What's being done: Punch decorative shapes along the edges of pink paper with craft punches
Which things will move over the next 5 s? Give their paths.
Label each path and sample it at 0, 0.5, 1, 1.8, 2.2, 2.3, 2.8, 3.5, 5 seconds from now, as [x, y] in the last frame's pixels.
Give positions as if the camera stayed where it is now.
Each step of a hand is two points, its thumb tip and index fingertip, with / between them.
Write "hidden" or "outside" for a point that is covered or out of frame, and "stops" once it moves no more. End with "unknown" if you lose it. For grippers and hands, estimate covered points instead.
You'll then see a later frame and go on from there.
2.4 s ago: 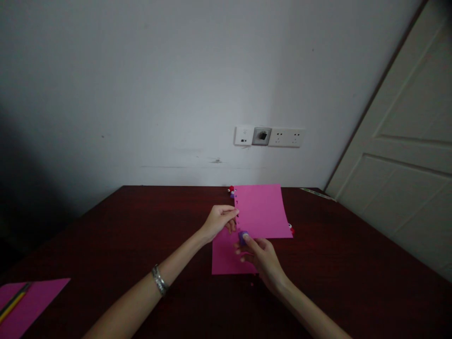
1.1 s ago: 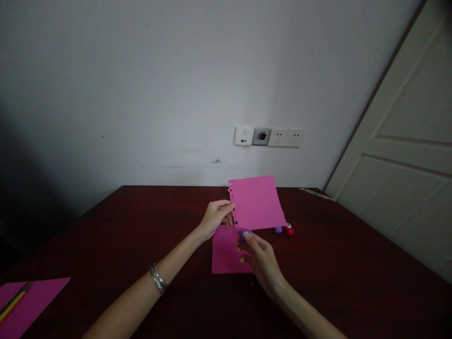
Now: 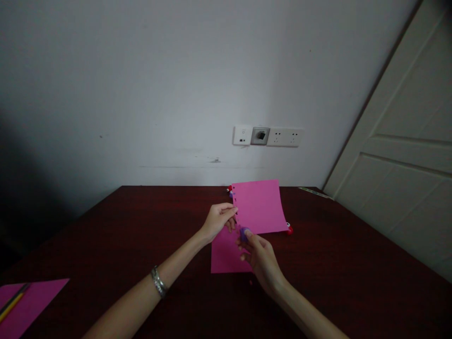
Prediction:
pink paper sheet with punched edge: [259, 207] [261, 208] [261, 208] [261, 208] [262, 208] [262, 209] [263, 209] [263, 209] [251, 196]
left hand: [238, 209]/[237, 214] [239, 210]/[238, 215] [239, 210]/[238, 215] [239, 210]/[239, 215] [240, 210]/[239, 216] [240, 210]/[239, 216] [241, 211]/[238, 217] [241, 211]/[239, 218] [231, 201]/[232, 205]

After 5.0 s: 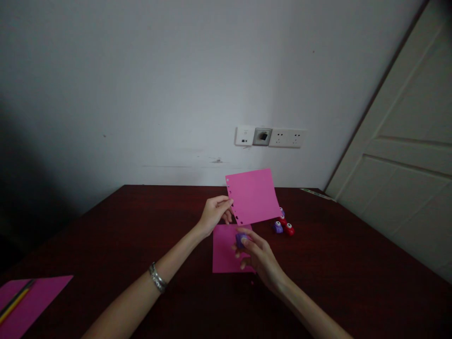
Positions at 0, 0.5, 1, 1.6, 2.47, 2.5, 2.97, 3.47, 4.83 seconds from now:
pink paper sheet with punched edge: [254, 197] [238, 206] [235, 232] [237, 246] [236, 249] [237, 249] [236, 250] [235, 249] [233, 252]
purple craft punch: [242, 241] [263, 227] [281, 223] [290, 239] stops
left hand: [233, 201]/[234, 205] [222, 207]/[221, 211] [220, 229]/[218, 232] [218, 243]/[214, 249] [218, 247]/[212, 251] [217, 247]/[211, 251] [214, 248]/[211, 253] [218, 235]/[208, 246] [235, 198]/[234, 196]
right hand: [243, 239]/[238, 233] [262, 223]/[262, 230] [276, 222]/[281, 225] [286, 240]/[292, 242] [286, 239]/[292, 240] [286, 238]/[293, 240] [252, 264]/[248, 238] [250, 264]/[247, 234] [257, 239]/[252, 239]

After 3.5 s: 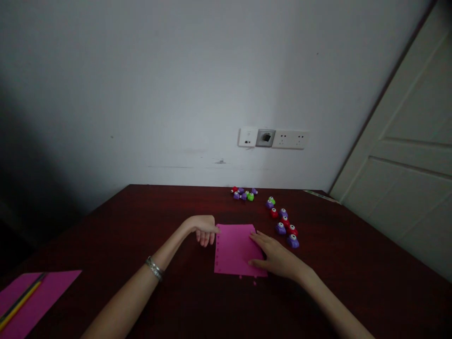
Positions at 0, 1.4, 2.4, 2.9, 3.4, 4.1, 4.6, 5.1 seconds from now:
purple craft punch: [237, 196] [236, 195] [238, 237] [244, 247] [245, 251] [241, 259] [238, 264] [237, 264]
left hand: [221, 235]/[212, 245] [238, 198]/[237, 196] [238, 244]/[242, 234] [243, 254]/[249, 245] [243, 257]/[252, 249] [218, 225]/[220, 227] [220, 229]/[219, 229] [218, 225]/[218, 226]
right hand: [253, 264]/[249, 234] [260, 239]/[255, 240] [252, 229]/[244, 233] [249, 241]/[246, 257] [245, 245]/[243, 258] [242, 252]/[244, 266] [237, 258]/[240, 271] [239, 257]/[236, 267]

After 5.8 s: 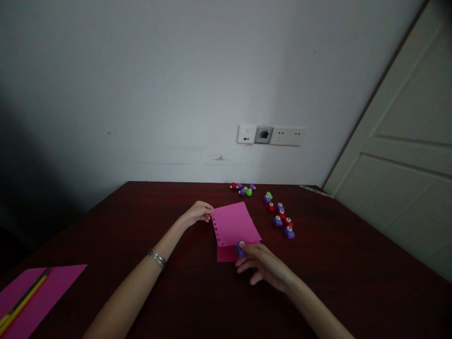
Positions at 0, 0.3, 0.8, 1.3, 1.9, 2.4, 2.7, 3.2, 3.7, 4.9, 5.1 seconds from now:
pink paper sheet with punched edge: [235, 224] [235, 224] [236, 223] [235, 221] [238, 222] [238, 228] [238, 233] [238, 235] stops
left hand: [214, 212]/[215, 212] [214, 212]/[215, 212] [215, 211]/[215, 211] [213, 211]/[214, 210] [216, 210]/[217, 209] [218, 215]/[218, 214] [219, 221]/[219, 220] [218, 222]/[218, 221] [222, 225]/[223, 212] [225, 244]/[232, 220] [225, 244]/[232, 220]
right hand: [243, 243]/[240, 253] [243, 242]/[239, 252] [242, 242]/[239, 251] [246, 237]/[242, 247] [245, 237]/[243, 246] [238, 242]/[237, 252] [237, 242]/[241, 250] [236, 247]/[245, 254] [244, 255]/[251, 258] [232, 262]/[238, 258] [233, 263]/[238, 258]

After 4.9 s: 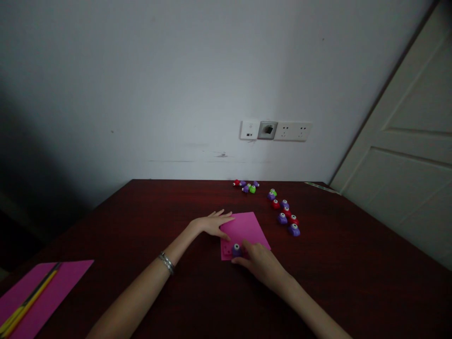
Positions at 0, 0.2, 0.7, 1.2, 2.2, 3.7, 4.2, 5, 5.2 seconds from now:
right hand: [236, 260]/[242, 256] [237, 261]/[242, 255] [234, 260]/[240, 255] [240, 242]/[252, 252] [232, 245]/[247, 254] [232, 247]/[245, 254] [234, 249]/[246, 254] [233, 249]/[247, 256] [233, 247]/[247, 259]

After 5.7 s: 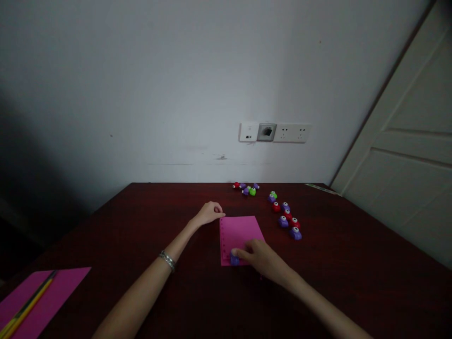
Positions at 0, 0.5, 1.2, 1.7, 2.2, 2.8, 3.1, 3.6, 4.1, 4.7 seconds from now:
purple craft punch: [234, 258] [234, 256] [234, 264] [274, 248] [296, 245] [300, 247] stops
left hand: [225, 214]/[222, 214] [227, 231]/[224, 216] [226, 232]/[222, 219] [226, 232]/[222, 219] [226, 233]/[223, 220] [226, 235]/[223, 221] [226, 235]/[223, 222] [225, 235]/[222, 221] [225, 206]/[224, 206] [235, 187]/[232, 184]
right hand: [234, 251]/[247, 261] [230, 261]/[239, 260] [232, 266]/[239, 268] [273, 249]/[279, 256] [295, 247]/[300, 251] [296, 248]/[306, 255] [297, 243]/[310, 253] [298, 246]/[309, 253] [255, 215]/[259, 224] [253, 218]/[256, 225]

